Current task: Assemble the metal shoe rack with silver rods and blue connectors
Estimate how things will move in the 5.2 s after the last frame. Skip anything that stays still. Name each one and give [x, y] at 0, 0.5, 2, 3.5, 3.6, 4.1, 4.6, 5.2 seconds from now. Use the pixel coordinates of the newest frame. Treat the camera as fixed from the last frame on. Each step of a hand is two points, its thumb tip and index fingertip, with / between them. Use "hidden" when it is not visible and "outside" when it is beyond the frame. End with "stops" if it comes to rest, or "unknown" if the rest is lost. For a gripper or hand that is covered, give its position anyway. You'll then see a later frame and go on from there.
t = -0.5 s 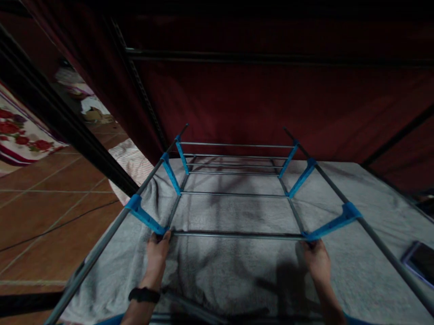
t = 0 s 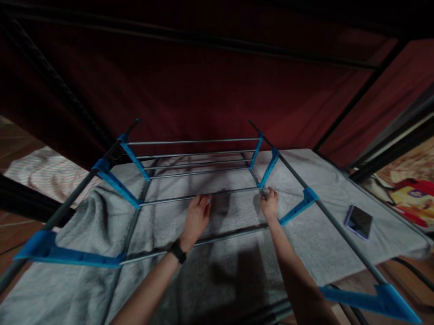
metal shoe rack frame with blue connectors: [203, 208] [202, 198] [202, 197] [209, 211] [209, 214] [208, 210] stops
left hand: [209, 204]/[213, 199] [226, 195]/[230, 192] [226, 194]/[230, 192] [133, 207]/[135, 207] [133, 211]/[135, 211] [136, 205]/[135, 206] [139, 204]/[138, 206] [140, 205]/[139, 204]
right hand: [263, 198]/[265, 190] [260, 191]/[260, 189] [259, 190]/[259, 189] [260, 193]/[259, 192] [261, 194]/[260, 193] [258, 192]/[259, 191] stops

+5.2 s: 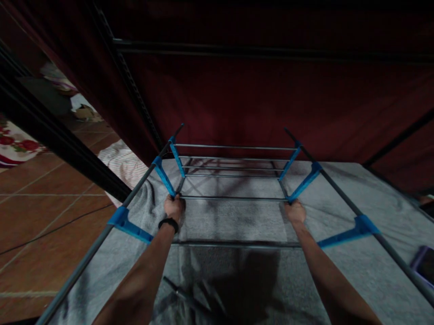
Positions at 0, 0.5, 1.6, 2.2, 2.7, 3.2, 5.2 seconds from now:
silver metal rod: hidden hidden hidden hidden hidden outside [283, 264]
left hand: [180, 196]/[179, 195] [218, 226]/[221, 219] outside outside outside outside [361, 314]/[346, 291]
right hand: [288, 203]/[292, 203] [283, 254]/[278, 238] outside outside outside outside [356, 307]/[340, 280]

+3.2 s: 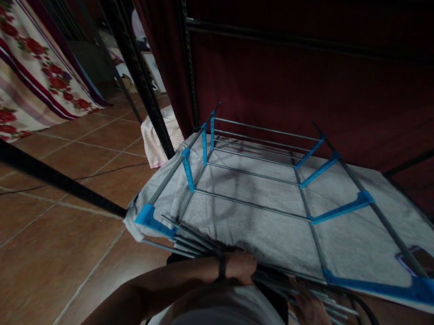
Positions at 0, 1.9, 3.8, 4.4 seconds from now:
metal shoe rack frame with blue connectors: [252, 183] [252, 183] [248, 180] [248, 175]
silver metal rod: [261, 271] [289, 211] [232, 156] [249, 156]
left hand: [253, 285]/[252, 271] [339, 238]/[332, 229] [294, 159]/[299, 159] [296, 156]/[306, 153]
right hand: [294, 301]/[284, 290] [337, 241]/[330, 226] [340, 143]/[339, 149] [332, 151]/[332, 155]

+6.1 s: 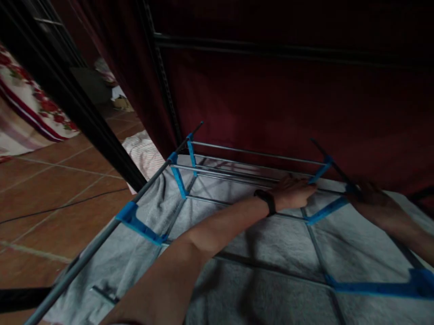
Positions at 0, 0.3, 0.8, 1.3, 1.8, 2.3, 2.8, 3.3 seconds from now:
silver metal rod: [258, 179] [258, 178] [258, 179] [252, 180] [253, 176] [248, 177] [248, 176] [253, 176]
left hand: [306, 196]/[314, 192] [308, 195]/[316, 189] [189, 153]/[193, 149] [182, 172]/[184, 169] [182, 166]/[185, 155] [180, 157]/[181, 158] stops
right hand: [347, 195]/[343, 187] [334, 201]/[318, 196] [333, 200]/[317, 192] unknown

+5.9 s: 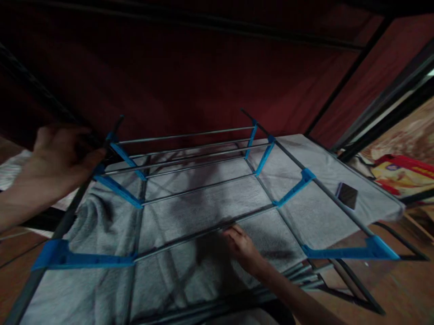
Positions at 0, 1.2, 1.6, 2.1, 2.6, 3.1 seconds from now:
metal shoe rack frame with blue connectors: hidden [211, 200] [211, 200] [208, 193] stops
silver metal rod: hidden [247, 275] [179, 239] [190, 200] [191, 190] [190, 185]
right hand: [229, 241]/[220, 239] [281, 273]/[270, 263] [263, 203]/[258, 190] [265, 164]/[268, 155] unknown

